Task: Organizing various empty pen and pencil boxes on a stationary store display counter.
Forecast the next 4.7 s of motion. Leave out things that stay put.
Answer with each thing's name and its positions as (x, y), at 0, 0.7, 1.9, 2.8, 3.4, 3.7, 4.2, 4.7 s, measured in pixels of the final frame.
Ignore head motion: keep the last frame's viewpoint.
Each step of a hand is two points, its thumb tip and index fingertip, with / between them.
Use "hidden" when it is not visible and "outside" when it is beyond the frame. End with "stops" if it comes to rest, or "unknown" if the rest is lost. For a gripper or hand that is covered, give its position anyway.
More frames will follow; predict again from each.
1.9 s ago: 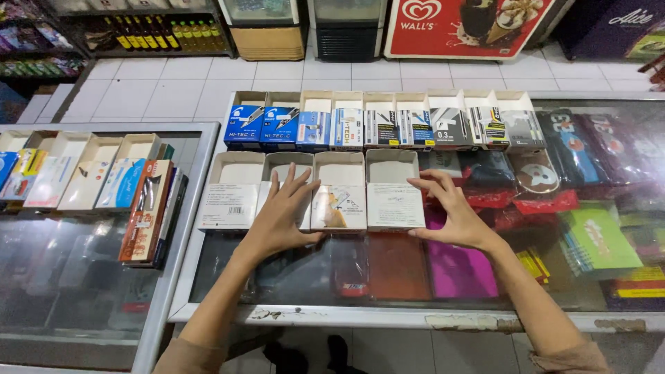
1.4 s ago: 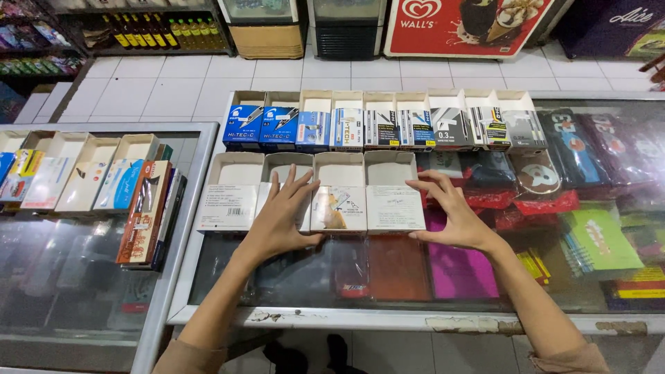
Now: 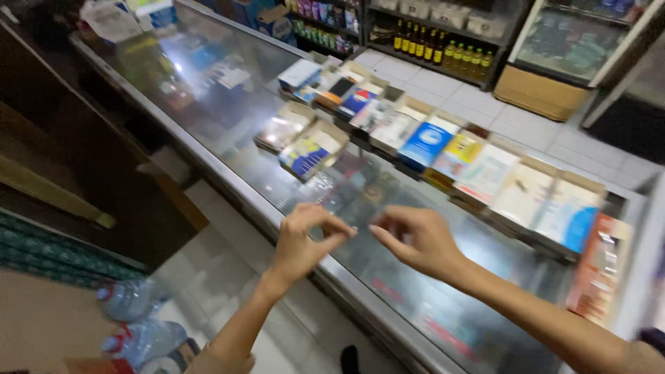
black, white and orange marker box: (285, 127) (281, 127) outside outside outside outside outside outside
dark blue and yellow marker box: (313, 151) (306, 144) outside hidden outside outside outside outside
left hand: (351, 235)/(350, 233) (260, 158)/(281, 118) outside outside outside outside outside outside
right hand: (374, 232)/(378, 235) (302, 185)/(331, 149) outside unknown

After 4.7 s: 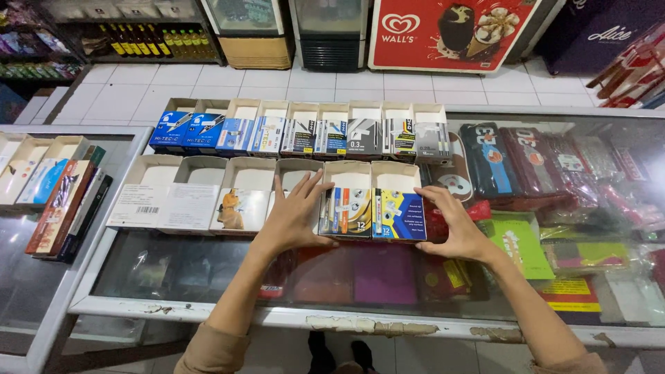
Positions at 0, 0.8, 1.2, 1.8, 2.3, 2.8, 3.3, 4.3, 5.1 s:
left hand: (329, 245)/(334, 184) (257, 233)/(231, 209) (210, 368)/outside outside outside outside outside outside outside
right hand: (418, 250)/(416, 190) (490, 202)/(497, 187) (449, 245)/(446, 248) (135, 310)/(131, 302) (52, 252)/(50, 242) (19, 267)/(23, 242) outside outside outside

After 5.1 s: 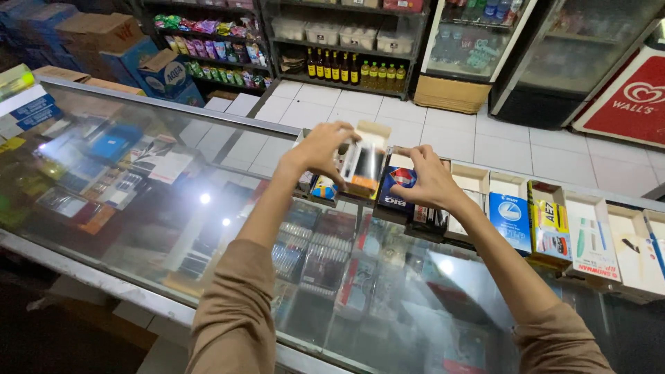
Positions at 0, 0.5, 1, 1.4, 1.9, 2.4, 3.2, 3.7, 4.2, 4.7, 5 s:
black and orange liner pen box: (366, 160) (311, 98) (644, 212) outside hidden outside outside outside outside outside hidden
blue and yellow box with pen pictures: hidden (356, 172) (578, 296) outside outside outside outside outside outside outside hidden
left hand: (346, 188)/(360, 138) (320, 159)/(290, 89) (578, 310)/(599, 186) outside unknown
right hand: (390, 188)/(400, 152) (356, 198)/(378, 165) (561, 209)/(522, 211) outside outside outside outside outside outside outside outside

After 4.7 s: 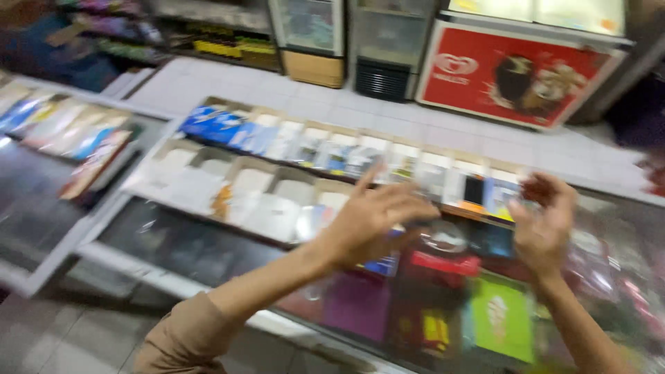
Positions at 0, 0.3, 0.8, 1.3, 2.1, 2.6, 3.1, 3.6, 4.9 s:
small blue and yellow window box: hidden hidden hidden hidden hidden hidden outside outside (416, 284)
left hand: (423, 236)/(429, 215) (224, 317)/(235, 313) outside outside outside outside outside outside (379, 325)/(416, 260)
right hand: (510, 203)/(535, 172) (377, 224)/(388, 184) (111, 214)/(96, 162) outside outside outside/(6, 87) outside outside outside

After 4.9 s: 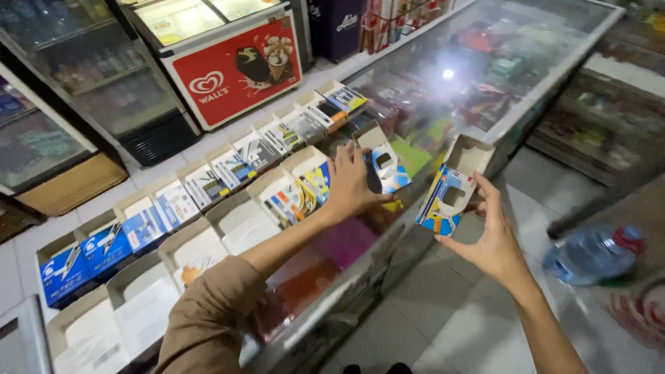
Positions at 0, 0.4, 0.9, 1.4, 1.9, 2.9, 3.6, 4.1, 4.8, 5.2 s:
small blue and yellow window box: (454, 187) (401, 134) (367, 147) (361, 153) (354, 142) stops
small blue and yellow window box: (382, 160) (354, 161) (343, 168) (344, 167) (339, 159) stops
left hand: (393, 203)/(368, 150) (374, 190)/(342, 157) (364, 197)/(330, 162) (365, 195)/(330, 161) (381, 180)/(331, 145) outside outside outside outside outside
right hand: (437, 240)/(476, 174) (418, 175)/(405, 122) (394, 170)/(360, 136) (389, 173)/(354, 141) (388, 163)/(360, 126) outside outside outside outside outside

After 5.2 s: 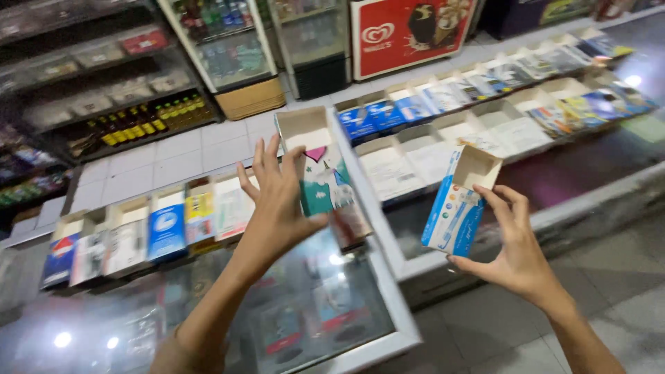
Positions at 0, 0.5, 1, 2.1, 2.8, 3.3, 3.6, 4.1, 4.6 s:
light blue and white pen box: (461, 202) outside outside outside outside outside outside hidden hidden
teal unicorn pen box: (316, 163) outside outside (643, 86) (654, 80) (660, 78) outside hidden hidden
left hand: (331, 221)/(307, 155) (661, 275)/outside outside (661, 116)/(619, 85) outside/(630, 81) outside/(634, 77) outside outside (596, 363)/(582, 363)
right hand: (456, 262)/(477, 188) outside outside outside/(656, 71) outside/(657, 69) outside/(661, 66) outside (541, 142)/(534, 144) (448, 189)/(439, 183)

